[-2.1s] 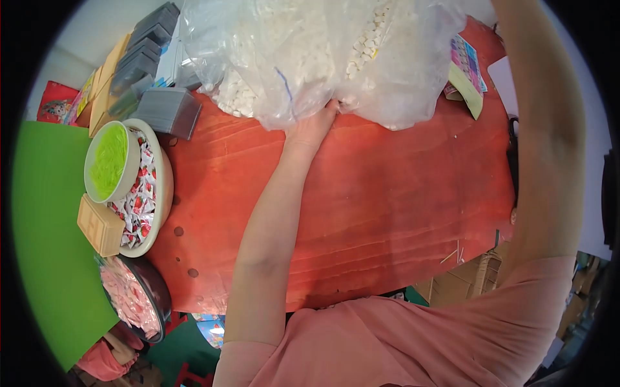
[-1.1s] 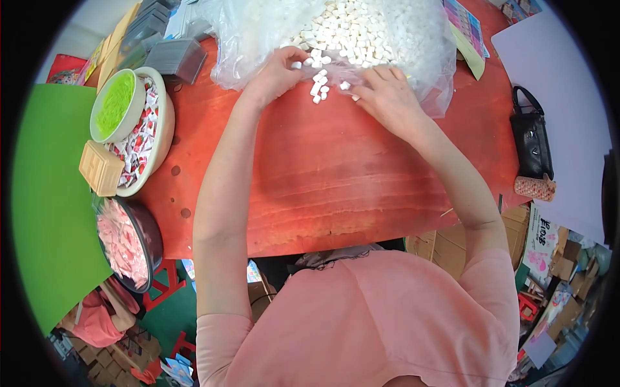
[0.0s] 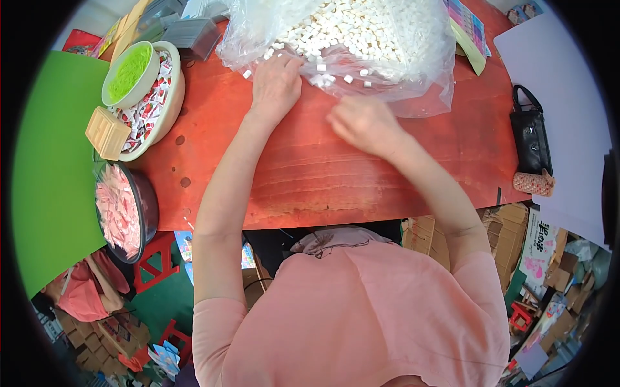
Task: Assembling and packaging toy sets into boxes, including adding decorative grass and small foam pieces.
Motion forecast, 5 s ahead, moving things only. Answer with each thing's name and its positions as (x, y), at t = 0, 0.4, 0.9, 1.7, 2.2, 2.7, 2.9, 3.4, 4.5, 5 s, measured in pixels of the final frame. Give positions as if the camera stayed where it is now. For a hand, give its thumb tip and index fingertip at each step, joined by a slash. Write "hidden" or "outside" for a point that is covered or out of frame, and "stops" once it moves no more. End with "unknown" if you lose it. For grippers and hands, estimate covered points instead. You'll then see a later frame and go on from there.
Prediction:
clear plastic bag of white foam pieces: (344, 41) (346, 39) (346, 38) (346, 38) (347, 35) (344, 42) (338, 46) (332, 63) (338, 67) (336, 66)
left hand: (296, 73)/(300, 67) (300, 35)/(300, 31) (298, 97)/(289, 90) (267, 107)/(267, 102) (312, 54)/(312, 42) (326, 133)/(324, 130) (326, 156)/(323, 152) (325, 181)/(320, 179) (300, 108)/(293, 105) (291, 100)/(282, 95)
right hand: (335, 115)/(343, 113) (313, 86)/(315, 78) (344, 130)/(338, 118) (332, 85)/(333, 80) (344, 90)/(345, 81) (329, 93)/(334, 88) (335, 109)/(335, 103) (329, 94)/(330, 91) (342, 113)/(350, 106) (334, 115)/(337, 105)

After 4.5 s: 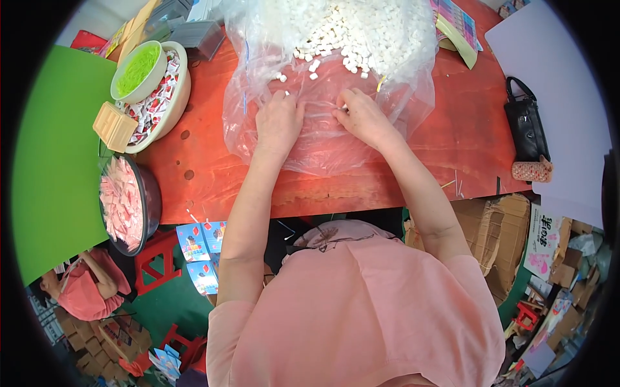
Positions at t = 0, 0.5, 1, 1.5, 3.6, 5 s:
clear plastic bag of white foam pieces: (333, 63) (331, 63) (332, 63) (333, 38) (302, 2) outside
left hand: (298, 103)/(292, 101) (290, 96)/(281, 92) (279, 104)/(276, 103) (301, 85)/(301, 78) (340, 93)/(314, 45) (345, 62)/(332, 54)
right hand: (339, 108)/(346, 101) (331, 109)/(334, 100) (340, 122)/(337, 113) (338, 124)/(336, 117) unknown

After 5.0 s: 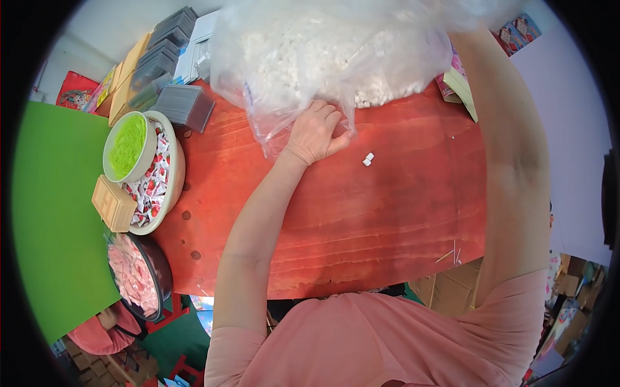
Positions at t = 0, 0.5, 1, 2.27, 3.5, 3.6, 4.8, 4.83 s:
clear plastic bag of white foam pieces: (325, 56) (354, 52) (343, 47) (325, 62) (336, 78) (344, 83) (338, 88) (339, 89)
left hand: (349, 134)/(334, 124) (367, 119)/(355, 108) (353, 89)/(346, 78) (280, 96)/(266, 84) (232, 47)/(229, 45) (233, 52)/(232, 49) (296, 154)/(294, 152) (295, 153)/(293, 152)

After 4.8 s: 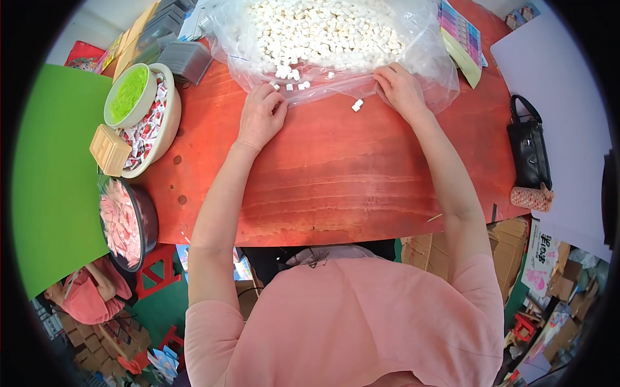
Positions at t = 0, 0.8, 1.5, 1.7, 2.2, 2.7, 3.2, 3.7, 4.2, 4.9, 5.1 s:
clear plastic bag of white foam pieces: (329, 44) (338, 54) (331, 43) (325, 43) (326, 32) (336, 22) (330, 27) (327, 34) (318, 33) (323, 40) (323, 40)
left hand: (284, 102)/(283, 100) (325, 71)/(321, 71) (337, 105)/(337, 92) (314, 112)/(312, 103) (299, 103)/(295, 81) (303, 74)/(299, 71) (299, 68)/(296, 56) (301, 92)/(299, 84) (301, 96)/(292, 88) (133, 135)/(99, 149) (133, 131)/(104, 144)
right hand: (377, 79)/(378, 76) (360, 109)/(369, 100) (362, 64)/(357, 54) (299, 74)/(295, 64) (319, 81)/(315, 63) (372, 82)/(367, 71) (380, 72)/(375, 66) (332, 86)/(323, 76) (304, 67)/(310, 64) (271, 127)/(265, 120) (239, 165)/(229, 158)

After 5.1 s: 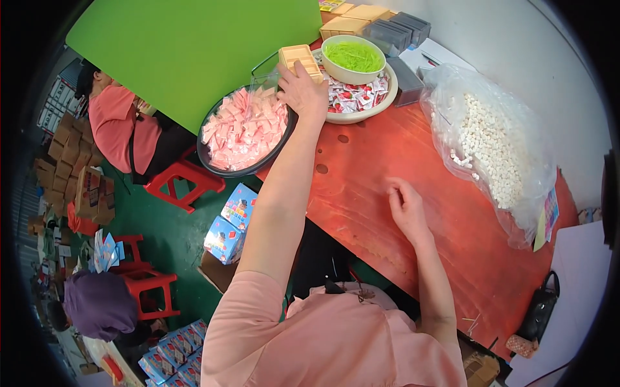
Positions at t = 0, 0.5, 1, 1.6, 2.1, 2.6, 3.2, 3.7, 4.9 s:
stack of beige plastic trays: (300, 64) (324, 81) (436, 240) (461, 239) (458, 235) (462, 238) (443, 223) (444, 221) (390, 188)
beige compartment tray: hidden hidden hidden (473, 241) (489, 246) (498, 269) stops
beige compartment tray: hidden hidden hidden hidden hidden hidden hidden (459, 226) (468, 235)
left hand: (325, 82)/(297, 61) (340, 112)/(301, 91) (425, 241)/(423, 217) (464, 243)/(464, 228) (465, 241)/(461, 221) (467, 245)/(463, 223) (450, 228)/(445, 208) (449, 225)/(445, 207) (397, 192)/(391, 177)
right hand: (394, 190)/(392, 180) (390, 189)/(396, 167) (452, 241)/(447, 224) (461, 263)/(458, 263) (476, 272)/(478, 272) (462, 264)/(460, 261) (473, 249)/(473, 255) (449, 247)/(450, 249) (432, 213)/(437, 219)

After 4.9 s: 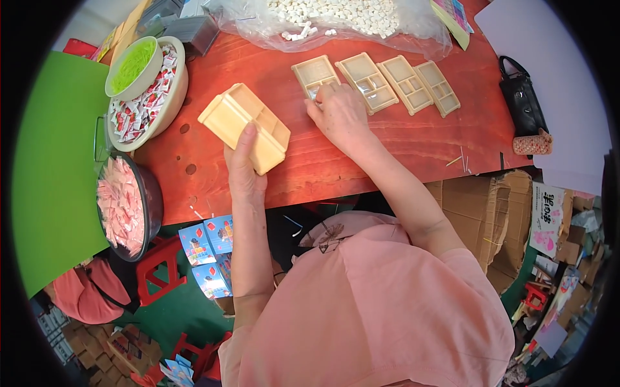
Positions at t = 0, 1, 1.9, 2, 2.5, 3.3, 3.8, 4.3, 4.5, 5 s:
stack of beige plastic trays: (244, 127) (217, 156) (231, 180) (225, 187) (219, 192) (218, 128) (193, 153) (241, 161) (249, 160) (264, 153)
beige compartment tray: (318, 79) (318, 93) stops
beige compartment tray: hidden hidden (239, 82) (239, 90) (245, 103) (245, 103) (241, 105) (299, 146) (293, 136) (293, 136)
left hand: (249, 125)/(242, 114) (225, 154)/(216, 139) (230, 186)/(217, 166) (225, 189)/(213, 171) (237, 192)/(211, 179) (224, 121)/(219, 113) (188, 147)/(192, 139) (235, 162)/(239, 145) (248, 157)/(250, 140) (268, 148)/(265, 133)
right hand: (309, 103)/(322, 102) (246, 163)/(254, 158) (227, 120)/(246, 112) (226, 131)/(244, 126) (249, 204)/(253, 192) (400, 79)/(422, 79) (257, 145)/(246, 137) (314, 184)/(302, 180) (324, 144)/(318, 133) (321, 149)/(321, 133)

